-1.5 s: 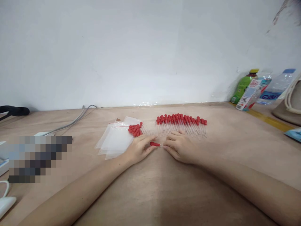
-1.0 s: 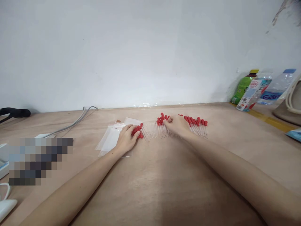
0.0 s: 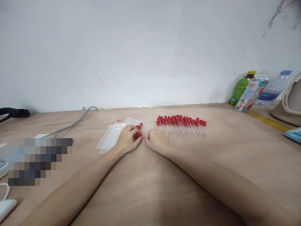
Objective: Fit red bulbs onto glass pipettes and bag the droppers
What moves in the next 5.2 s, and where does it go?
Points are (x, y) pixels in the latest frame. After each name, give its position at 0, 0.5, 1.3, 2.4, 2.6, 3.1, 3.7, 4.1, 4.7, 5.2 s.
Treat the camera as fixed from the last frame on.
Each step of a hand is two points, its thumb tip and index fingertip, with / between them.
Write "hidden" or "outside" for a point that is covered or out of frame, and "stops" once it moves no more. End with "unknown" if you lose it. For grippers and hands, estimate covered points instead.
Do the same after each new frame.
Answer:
red rubber bulb: (137, 134) (135, 133) (152, 143) (156, 149) (157, 148) (155, 148) (155, 148) (155, 145) (171, 114) hidden
clear glass pipette: (146, 136) (155, 145) (169, 147) (166, 149) (166, 148) (165, 147) (163, 148) (162, 146) (177, 120) hidden
left hand: (142, 137)/(141, 135) (139, 132)/(140, 131) (156, 144)/(153, 145) (159, 151)/(160, 150) (159, 151)/(160, 150) (159, 150)/(160, 150) (159, 151)/(160, 149) (156, 147)/(158, 141) (157, 148)/(160, 147) (157, 148)/(160, 147)
right hand: (146, 136)/(149, 137) (156, 144)/(159, 146) (174, 148)/(175, 149) (171, 149)/(170, 151) (170, 148)/(169, 150) (169, 146)/(168, 149) (165, 146)/(166, 153) (164, 146)/(166, 152) (173, 118)/(175, 124) (163, 123)/(165, 126)

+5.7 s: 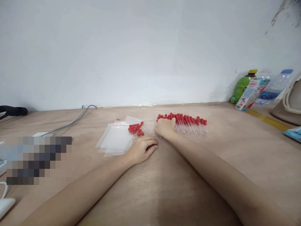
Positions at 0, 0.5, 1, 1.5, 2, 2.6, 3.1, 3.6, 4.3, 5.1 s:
red rubber bulb: (142, 133) (141, 133) (139, 132) (156, 147) (156, 143) (157, 146) (158, 147) (158, 148) (159, 142) (196, 118)
clear glass pipette: hidden (159, 128) (175, 140) (174, 142) (170, 144) (167, 147) (168, 148) (166, 147) (167, 145) hidden
left hand: (157, 146)/(160, 145) (144, 134)/(140, 132) (142, 132)/(140, 133) (157, 150)/(157, 142) (158, 144)/(159, 144) (158, 148)/(161, 149) (160, 149)/(161, 150) (162, 150)/(163, 148) (156, 146)/(159, 137) (156, 146)/(158, 144)
right hand: (158, 127)/(159, 128) (161, 125)/(164, 128) (179, 143)/(177, 142) (178, 144)/(174, 143) (175, 146)/(170, 145) (172, 148)/(166, 148) (172, 147)/(168, 149) (170, 147)/(169, 150) (169, 146)/(171, 150) (195, 120)/(199, 124)

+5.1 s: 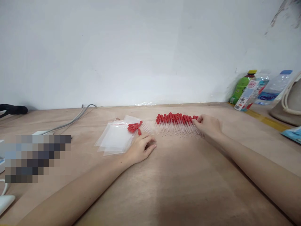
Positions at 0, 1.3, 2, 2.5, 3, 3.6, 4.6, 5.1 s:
red rubber bulb: (140, 132) (146, 134) (148, 137) (148, 140) (151, 136) (154, 138) (157, 144) (156, 142)
clear glass pipette: hidden (156, 130) (150, 200) (166, 159) (173, 132) (164, 138) (164, 143) (164, 142)
left hand: (155, 145)/(157, 143) (145, 137)/(148, 133) (146, 140)/(149, 139) (149, 141)/(152, 140) (151, 138)/(153, 134) (155, 139)/(157, 138) (156, 144)/(160, 146) (156, 144)/(158, 142)
right hand: (194, 120)/(198, 124) (162, 125)/(165, 130) (157, 221)/(141, 202) (172, 157)/(173, 158) (177, 132)/(175, 131) (170, 140)/(166, 140) (170, 141)/(165, 142) (169, 142)/(169, 145)

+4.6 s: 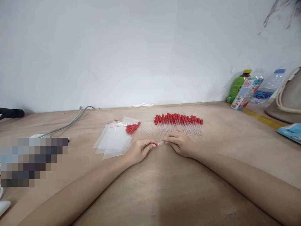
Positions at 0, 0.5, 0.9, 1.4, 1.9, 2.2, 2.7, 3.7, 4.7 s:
red rubber bulb: (154, 144) (153, 143) (153, 146) (154, 147) (176, 128) (166, 111) stops
clear glass pipette: (162, 143) (162, 143) (161, 146) (161, 147) (183, 136) (172, 118) hidden hidden hidden
red rubber bulb: hidden hidden hidden hidden hidden hidden hidden (133, 129) (150, 139)
left hand: (154, 145)/(158, 146) (154, 145)/(156, 143) (156, 148)/(157, 146) (156, 149)/(158, 148) (153, 144)/(155, 142) (153, 144)/(155, 142) (153, 144)/(156, 142) (137, 129)/(136, 127) (152, 141)/(152, 139)
right hand: (167, 141)/(163, 143) (167, 142)/(167, 146) (165, 146)/(170, 152) (162, 145)/(165, 154) (173, 130)/(176, 135) (167, 117)/(170, 122) (154, 124)/(158, 125) (179, 141)/(177, 137) (177, 143)/(173, 142)

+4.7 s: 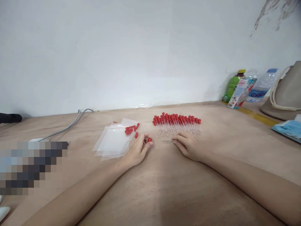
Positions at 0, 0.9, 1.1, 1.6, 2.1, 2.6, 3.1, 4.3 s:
red rubber bulb: (150, 140) (152, 143) (151, 143) (153, 145) (154, 148) (153, 151) (153, 150) (190, 117)
clear glass pipette: (169, 141) (165, 143) (163, 145) (163, 147) (163, 148) (163, 149) (161, 149) hidden
left hand: (151, 142)/(151, 140) (154, 145)/(150, 142) (154, 146)/(155, 141) (155, 147)/(157, 147) (156, 151)/(158, 151) (157, 152)/(159, 151) (157, 152)/(159, 150) (153, 147)/(157, 145)
right hand: (176, 143)/(172, 142) (170, 146)/(169, 146) (169, 148)/(169, 149) (168, 149)/(171, 153) (169, 148)/(168, 151) (167, 147)/(168, 152) (163, 148)/(167, 155) (188, 119)/(192, 126)

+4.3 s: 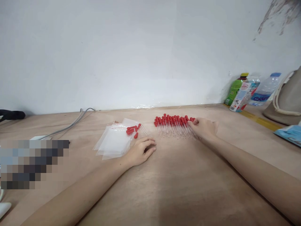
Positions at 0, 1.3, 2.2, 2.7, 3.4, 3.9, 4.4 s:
red rubber bulb: (136, 136) (140, 133) (156, 149) (159, 148) (159, 150) (159, 153) (157, 149)
clear glass pipette: hidden (153, 135) (165, 151) (166, 148) (166, 151) (166, 154) (166, 150)
left hand: (154, 148)/(158, 145) (137, 136)/(142, 129) (158, 150)/(160, 148) (159, 152)/(163, 146) (159, 152)/(163, 150) (160, 156)/(164, 151) (159, 153)/(162, 148)
right hand: (189, 121)/(194, 128) (159, 137)/(159, 138) (171, 152)/(165, 150) (173, 152)/(167, 148) (176, 156)/(168, 153) (174, 156)/(168, 155) (172, 156)/(167, 151)

